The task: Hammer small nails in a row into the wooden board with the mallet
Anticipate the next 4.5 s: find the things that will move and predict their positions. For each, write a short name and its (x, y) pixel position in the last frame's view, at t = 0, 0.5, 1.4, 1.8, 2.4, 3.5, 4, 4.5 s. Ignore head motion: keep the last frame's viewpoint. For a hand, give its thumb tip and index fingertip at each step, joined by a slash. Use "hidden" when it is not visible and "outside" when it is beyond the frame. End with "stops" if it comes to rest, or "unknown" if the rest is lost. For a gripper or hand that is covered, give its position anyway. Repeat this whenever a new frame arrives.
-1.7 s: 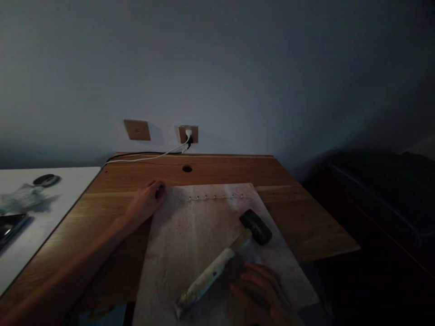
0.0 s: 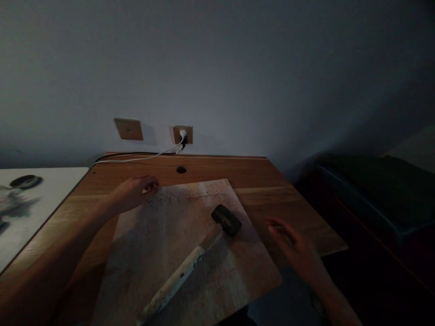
left hand: (156, 188)/(156, 189) (148, 207)/(160, 201) (162, 200)/(161, 202) (167, 203)/(172, 196) (173, 199)/(171, 201) (162, 192)/(161, 190) (159, 181)/(162, 188) (159, 180)/(164, 191)
right hand: (269, 227)/(264, 220) (216, 194)/(213, 195) (199, 196)/(197, 197) (194, 193)/(190, 195) (189, 197)/(187, 202) (181, 198)/(176, 201) stops

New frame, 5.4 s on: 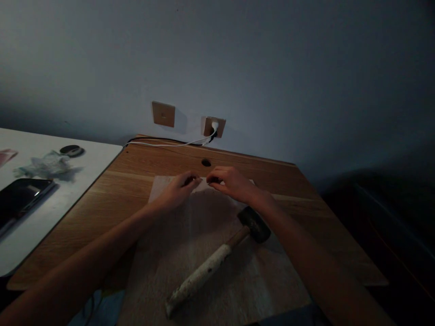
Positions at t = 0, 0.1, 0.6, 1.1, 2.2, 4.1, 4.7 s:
bunch of small nails: (191, 181) (192, 180) (195, 195) hidden (238, 212) stops
left hand: (198, 182)/(197, 186) (196, 177)/(193, 182) (201, 181)/(203, 185) (221, 203)/(218, 210) (208, 239)/(219, 222) (135, 263)/(143, 249) (222, 228)/(227, 205)
right hand: (210, 184)/(207, 185) (211, 183)/(208, 183) (200, 192)/(192, 194) (248, 225)/(238, 220) (291, 257)/(286, 246) (296, 252)/(290, 246) (234, 279)/(228, 245)

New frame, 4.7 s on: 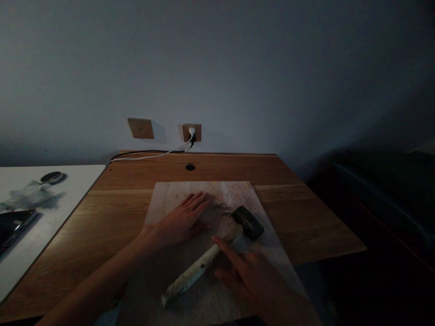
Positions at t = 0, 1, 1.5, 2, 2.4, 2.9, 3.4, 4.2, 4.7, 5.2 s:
black-headed mallet with pale handle: (214, 251) (278, 248) (281, 251) (282, 252) (284, 251) (288, 249) (288, 246) (295, 260) (299, 287) (301, 290)
left hand: (207, 227)/(211, 205) (211, 215)/(213, 215) (213, 214)/(208, 212) (213, 213)/(216, 216) (220, 216)/(227, 220) (214, 220)/(222, 224) (242, 231)/(246, 233) (236, 231)/(244, 224) (233, 231)/(243, 221) (231, 233)/(243, 223)
right hand: (219, 272)/(214, 242) (271, 248)/(278, 222) (282, 255)/(270, 240) (278, 255)/(269, 243) (280, 252)/(272, 246) (280, 252)/(275, 247) (276, 245)/(277, 247) (283, 255)/(282, 265) (291, 291)/(284, 278) (289, 291)/(282, 281)

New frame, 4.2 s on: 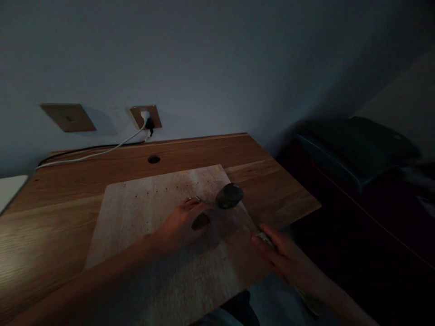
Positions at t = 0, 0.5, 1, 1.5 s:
black-headed mallet with pale handle: (262, 237) (267, 262) (268, 264) (278, 263)
right hand: (251, 236)/(252, 244) (259, 269)/(255, 255) (258, 269)/(253, 258) (269, 269)/(260, 255)

